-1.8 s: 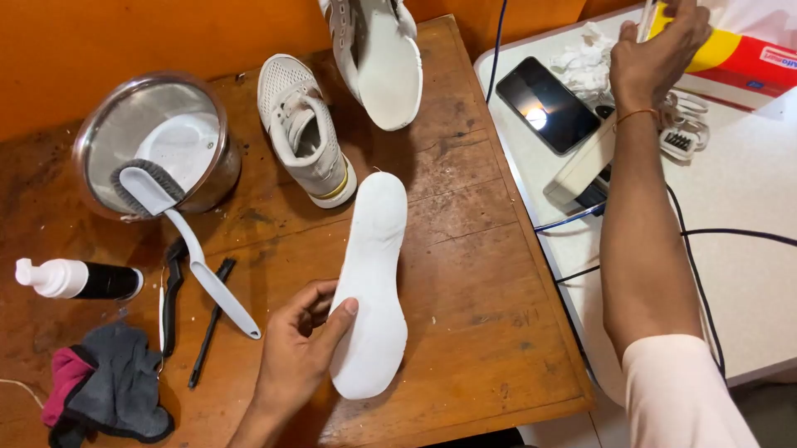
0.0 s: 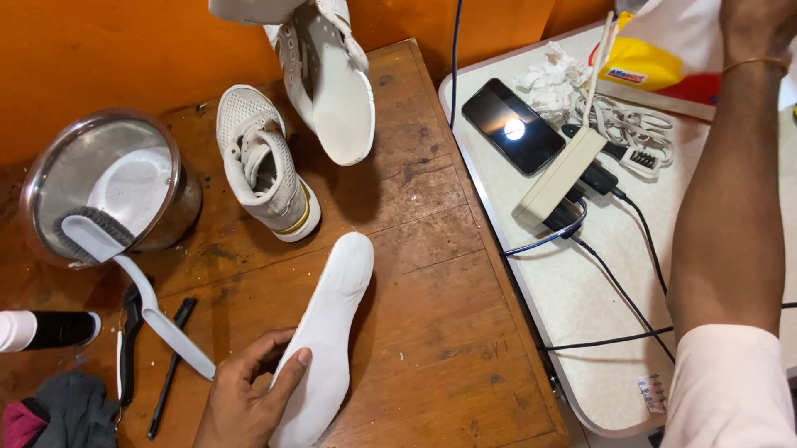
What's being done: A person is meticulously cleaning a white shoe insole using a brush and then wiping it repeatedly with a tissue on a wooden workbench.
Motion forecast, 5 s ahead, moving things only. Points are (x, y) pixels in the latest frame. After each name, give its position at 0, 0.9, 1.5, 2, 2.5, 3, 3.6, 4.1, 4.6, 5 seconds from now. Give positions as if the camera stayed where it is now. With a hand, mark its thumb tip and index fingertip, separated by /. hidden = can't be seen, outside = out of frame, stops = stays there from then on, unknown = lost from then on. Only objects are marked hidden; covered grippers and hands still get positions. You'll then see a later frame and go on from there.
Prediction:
white shoe insole: (324, 342) (185, 426) (226, 356) (263, 333) (288, 345) (295, 378) (318, 364) (281, 370) (296, 357) (287, 366)
white tissue: hidden outside (47, 439) (34, 353) (24, 376) (228, 325) (184, 376) (1, 393) (153, 342) outside
left hand: (305, 352)/(312, 338) (31, 447)/(191, 349) (111, 419)/(169, 346) (74, 423)/(48, 327) (110, 377)/(114, 302) (260, 320)/(255, 308) (251, 351)/(249, 329) (79, 328)/(91, 309) (221, 314)/(227, 300) (28, 332)/(37, 304)

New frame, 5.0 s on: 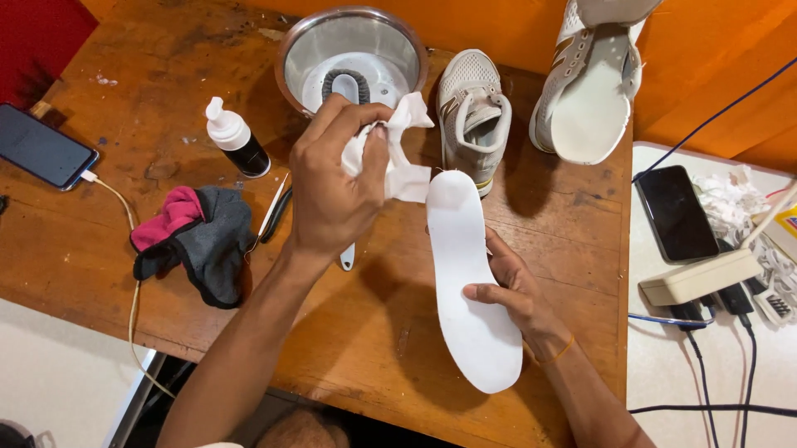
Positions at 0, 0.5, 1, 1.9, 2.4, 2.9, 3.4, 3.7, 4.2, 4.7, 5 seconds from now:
white shoe insole: (467, 281) (463, 286) (484, 251) (474, 248) (476, 234) (478, 209) (481, 216) (474, 218) (474, 226) (497, 208) (491, 208)
white tissue: (392, 149) (452, 190) (403, 171) (479, 176) (489, 204) (497, 219) (475, 250) (478, 119) (472, 164) (483, 219) (462, 224)
left hand: (383, 134)/(401, 119) (438, 182)/(454, 175) (397, 168)/(410, 134) (460, 213)/(483, 192) (464, 238)/(487, 222) (469, 239)/(501, 227) (451, 265)/(477, 265) (451, 155)/(474, 142) (455, 200)/(485, 187) (465, 258)/(484, 250) (440, 252)/(460, 237)
right hand: (468, 291)/(459, 216) (461, 305)/(449, 235) (487, 258)/(485, 213) (473, 279)/(467, 214) (483, 276)/(478, 223) (491, 266)/(484, 211) (493, 264)/(488, 206) (489, 270)/(482, 209) (489, 272)/(487, 206) (499, 263)/(502, 194) (501, 260)/(500, 204)

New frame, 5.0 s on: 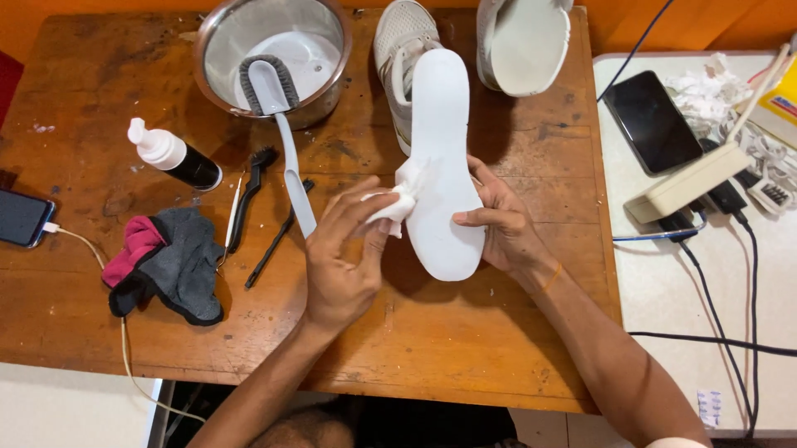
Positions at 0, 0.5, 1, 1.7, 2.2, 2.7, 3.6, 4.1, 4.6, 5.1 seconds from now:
white shoe insole: (442, 168) (426, 148) (419, 126) (417, 135) (414, 137) (415, 134) (425, 135) (442, 125) (457, 122) (454, 117)
white tissue: (402, 193) (392, 178) (398, 148) (390, 170) (407, 203) (451, 202) (378, 186) (394, 173) (409, 190) (407, 216)
left hand: (388, 227)/(402, 207) (377, 207)/(378, 181) (385, 176)/(404, 160) (387, 208)/(402, 179) (395, 233)/(410, 208) (422, 230)/(455, 210) (360, 201)/(375, 158) (407, 177)/(412, 163) (401, 212)/(423, 175) (408, 241)/(424, 210)
right hand: (463, 218)/(452, 161) (439, 240)/(434, 166) (439, 223)/(436, 168) (441, 227)/(436, 169) (443, 223)/(437, 164) (444, 227)/(441, 164) (453, 228)/(450, 162) (455, 222)/(455, 157) (461, 219)/(465, 152) (458, 214)/(465, 149)

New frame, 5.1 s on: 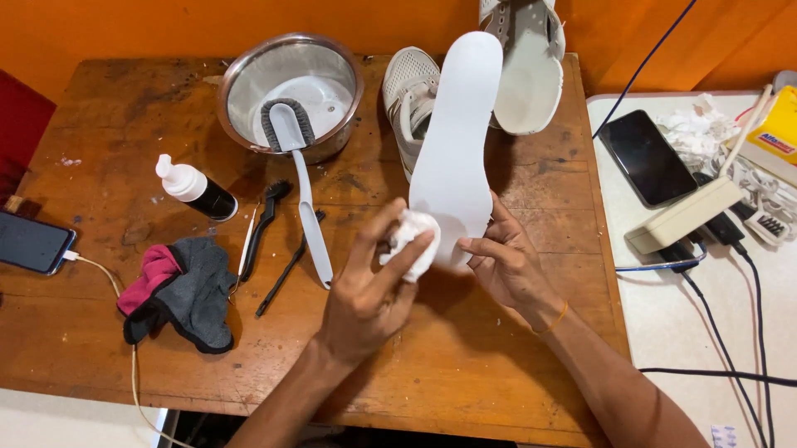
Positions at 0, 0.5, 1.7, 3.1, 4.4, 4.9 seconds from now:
white shoe insole: (456, 152) (460, 151) (430, 154) (437, 173) (470, 159) (444, 176)
white tissue: (412, 243) (430, 265) (434, 204) (475, 247) (462, 316) (387, 260)
left hand: (413, 267)/(428, 237) (414, 291)/(441, 268) (420, 216)/(440, 188) (472, 282)/(486, 264) (449, 307)/(455, 301) (405, 237)/(398, 260)
right hand: (460, 241)/(466, 180) (470, 240)/(473, 178) (450, 265)/(450, 191) (489, 225)/(468, 207) (507, 205)/(489, 180) (498, 213)/(470, 190)

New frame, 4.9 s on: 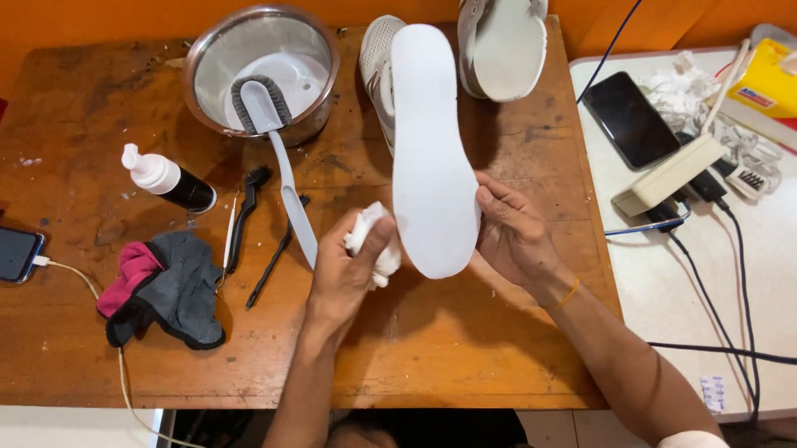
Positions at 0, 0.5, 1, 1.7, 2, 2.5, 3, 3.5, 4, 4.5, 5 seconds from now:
white shoe insole: (430, 152) (386, 125) (414, 177) (424, 210) (442, 213) (399, 190) (409, 201) (471, 139) (471, 150) (448, 162) (442, 168)
white tissue: (375, 243) hidden hidden (456, 188) (453, 188) (450, 189) (479, 198) (449, 199) (448, 207) (470, 204) (482, 214)
left hand: (392, 217)/(387, 241) (424, 204)/(415, 212) (433, 232)/(439, 237) (430, 249)/(430, 264) (444, 249)/(437, 266) (410, 228)/(414, 248) (431, 239)/(427, 260) (478, 257)/(454, 227) (432, 236)/(436, 194) (453, 235)/(474, 206) (463, 234)/(483, 196)
right hand: (486, 187)/(457, 166) (429, 245)/(424, 207) (447, 232)/(453, 209) (466, 198)/(475, 199) (458, 211)/(465, 207) (457, 203)/(454, 183) (464, 203)/(460, 182) (470, 213)/(446, 157) (522, 157)/(442, 150) (499, 165)/(434, 172) (491, 170)/(435, 186)

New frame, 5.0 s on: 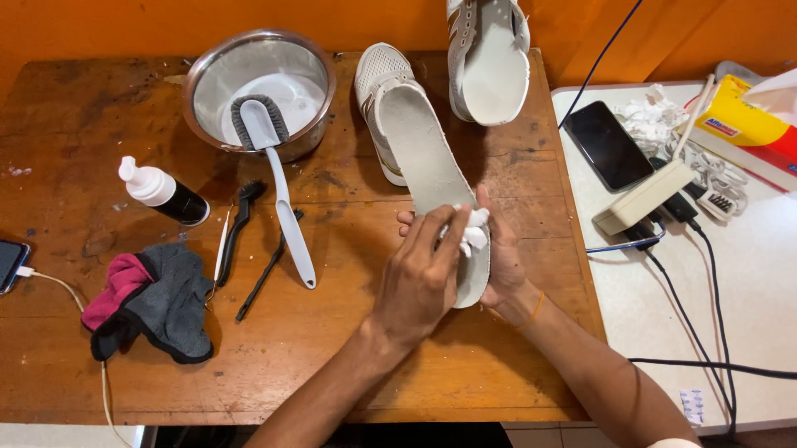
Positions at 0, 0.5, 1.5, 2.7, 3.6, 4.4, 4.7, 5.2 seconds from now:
white shoe insole: (432, 187) (431, 203) (470, 178) (478, 182) (479, 175) (452, 199) (441, 215) (418, 250)
white tissue: (471, 230) (478, 253) (444, 279) (476, 293) (483, 308) (396, 237) (411, 224) (414, 207)
left hand: (453, 250)/(472, 213) (457, 275)/(483, 250) (420, 295)/(458, 267) (460, 297)/(484, 284) (464, 313)/(484, 294) (402, 242)/(403, 215) (413, 249)/(423, 214) (402, 217)/(409, 193)
right hand: (478, 189)/(426, 203) (462, 191)/(422, 217) (515, 178)/(437, 185) (525, 169)/(453, 180) (524, 169)/(452, 178) (489, 178)/(438, 187) (474, 192)/(424, 208) (442, 214)/(390, 247)

